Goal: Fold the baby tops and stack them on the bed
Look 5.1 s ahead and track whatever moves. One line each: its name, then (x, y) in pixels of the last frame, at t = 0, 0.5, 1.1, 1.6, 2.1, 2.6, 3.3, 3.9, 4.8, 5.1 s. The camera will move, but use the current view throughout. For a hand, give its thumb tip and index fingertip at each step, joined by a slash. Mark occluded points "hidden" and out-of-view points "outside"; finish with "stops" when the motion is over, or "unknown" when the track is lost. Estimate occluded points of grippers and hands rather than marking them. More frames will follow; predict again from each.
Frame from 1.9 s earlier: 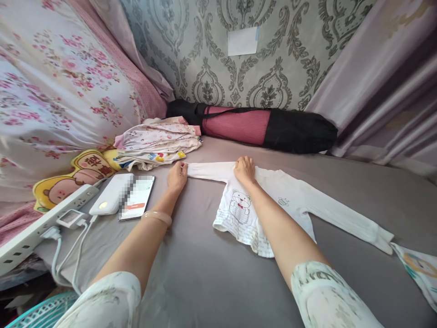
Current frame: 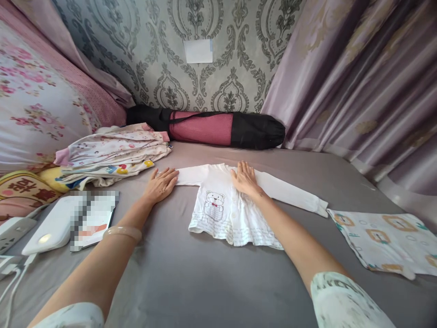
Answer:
left hand: (175, 179)/(179, 173) (175, 182)/(177, 174) (173, 180)/(172, 170) (191, 201)/(189, 202) (199, 227)/(194, 217) (190, 221)/(195, 211) (200, 237)/(206, 225) (228, 230)/(220, 237) (218, 213)/(221, 205) (220, 210)/(215, 195)
right hand: (231, 170)/(238, 163) (240, 173)/(245, 167) (280, 194)/(278, 185) (273, 214)/(269, 200) (279, 246)/(272, 223) (288, 242)/(277, 228) (279, 253)/(270, 249) (249, 219)/(252, 226) (245, 215)/(240, 213) (241, 215)/(239, 199)

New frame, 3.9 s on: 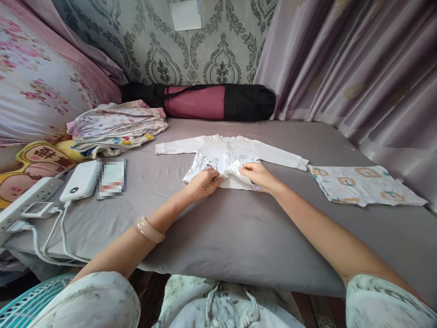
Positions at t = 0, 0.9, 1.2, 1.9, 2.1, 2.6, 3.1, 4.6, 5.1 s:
left hand: (222, 179)/(215, 185) (213, 169)/(216, 165) (215, 169)/(211, 159) (208, 169)/(208, 159) (206, 170)/(207, 159) (219, 177)/(221, 165) (223, 178)/(223, 167) (222, 170)/(218, 160) (220, 168)/(213, 157)
right hand: (238, 169)/(241, 175) (235, 168)/(232, 169) (233, 171)/(232, 161) (235, 177)/(229, 166) (238, 181)/(231, 169) (232, 191)/(225, 175) (233, 212)/(219, 205) (225, 173)/(226, 162) (232, 167)/(234, 157)

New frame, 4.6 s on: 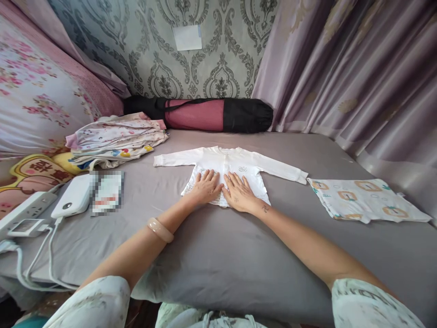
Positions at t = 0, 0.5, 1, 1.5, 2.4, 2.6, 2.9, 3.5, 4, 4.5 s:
white long-sleeved baby top: (225, 172) (225, 172) (225, 172) (227, 174) (228, 175) (229, 175) (230, 172) stops
left hand: (221, 183)/(217, 173) (219, 181)/(212, 169) (214, 182)/(211, 170) (214, 182)/(210, 170) (214, 181)/(211, 171) (215, 181)/(212, 172) (225, 166)/(226, 162) (259, 164)/(258, 157) (263, 168)/(258, 154) (238, 148)/(236, 148)
right hand: (224, 187)/(225, 175) (231, 180)/(233, 170) (239, 183)/(241, 172) (286, 168)/(283, 163) (293, 155)/(294, 156) (286, 144)/(288, 145) (282, 132)/(282, 136) (302, 131)/(300, 138) (278, 124)/(276, 132) (262, 131)/(258, 136)

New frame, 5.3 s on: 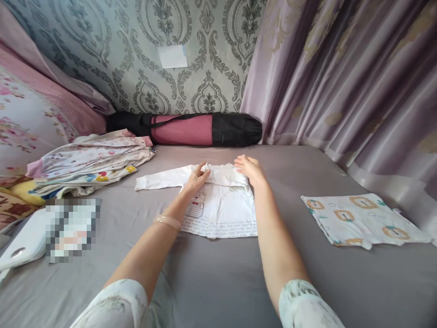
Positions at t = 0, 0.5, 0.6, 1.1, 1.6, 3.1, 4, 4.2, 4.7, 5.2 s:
left hand: (210, 170)/(207, 164) (209, 174)/(210, 171) (208, 174)/(209, 170) (205, 175)/(206, 169) (215, 177)/(215, 168) (214, 176)/(210, 168) (218, 180)/(215, 170) (217, 180)/(215, 171) (212, 175)/(209, 168) (213, 176)/(209, 169)
right hand: (241, 155)/(236, 159) (244, 166)/(238, 166) (236, 170)/(231, 168) (222, 177)/(228, 170) (223, 175)/(225, 168) (234, 174)/(243, 169) (222, 170)/(228, 165) (222, 170)/(227, 165) (228, 170)/(234, 164) (230, 172)/(239, 167)

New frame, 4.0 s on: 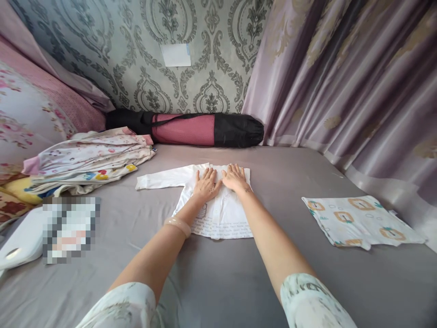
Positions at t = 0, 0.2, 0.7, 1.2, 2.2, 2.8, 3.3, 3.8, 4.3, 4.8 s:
left hand: (221, 180)/(217, 171) (220, 180)/(217, 171) (215, 176)/(211, 168) (215, 176)/(211, 169) (168, 168)/(167, 164) unknown
right hand: (224, 170)/(230, 166) (224, 170)/(229, 165) (230, 170)/(236, 165) (233, 172)/(240, 168) (204, 179)/(208, 170) (202, 181)/(206, 173) (188, 188)/(186, 180) (220, 162)/(209, 165) (222, 167)/(221, 167) (234, 174)/(232, 172)

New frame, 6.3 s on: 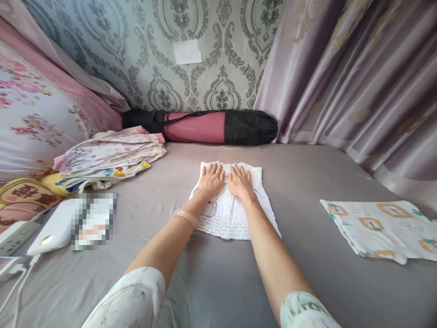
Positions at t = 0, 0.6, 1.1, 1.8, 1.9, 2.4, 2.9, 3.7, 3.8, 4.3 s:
left hand: (223, 172)/(221, 164) (218, 170)/(212, 164) (215, 168)/(208, 162) (226, 176)/(225, 168) (226, 176)/(225, 168) (222, 175)/(222, 167) (221, 178)/(216, 169) (194, 210)/(190, 196) (194, 213)/(194, 200) (186, 217)/(194, 206)
right hand: (230, 173)/(231, 166) (237, 172)/(242, 165) (245, 169)/(254, 165) (232, 173)/(234, 166) (233, 174)/(234, 167) (226, 176)/(226, 167) (232, 181)/(230, 170) (271, 223)/(267, 211) (272, 227)/(264, 219) (273, 225)/(266, 222)

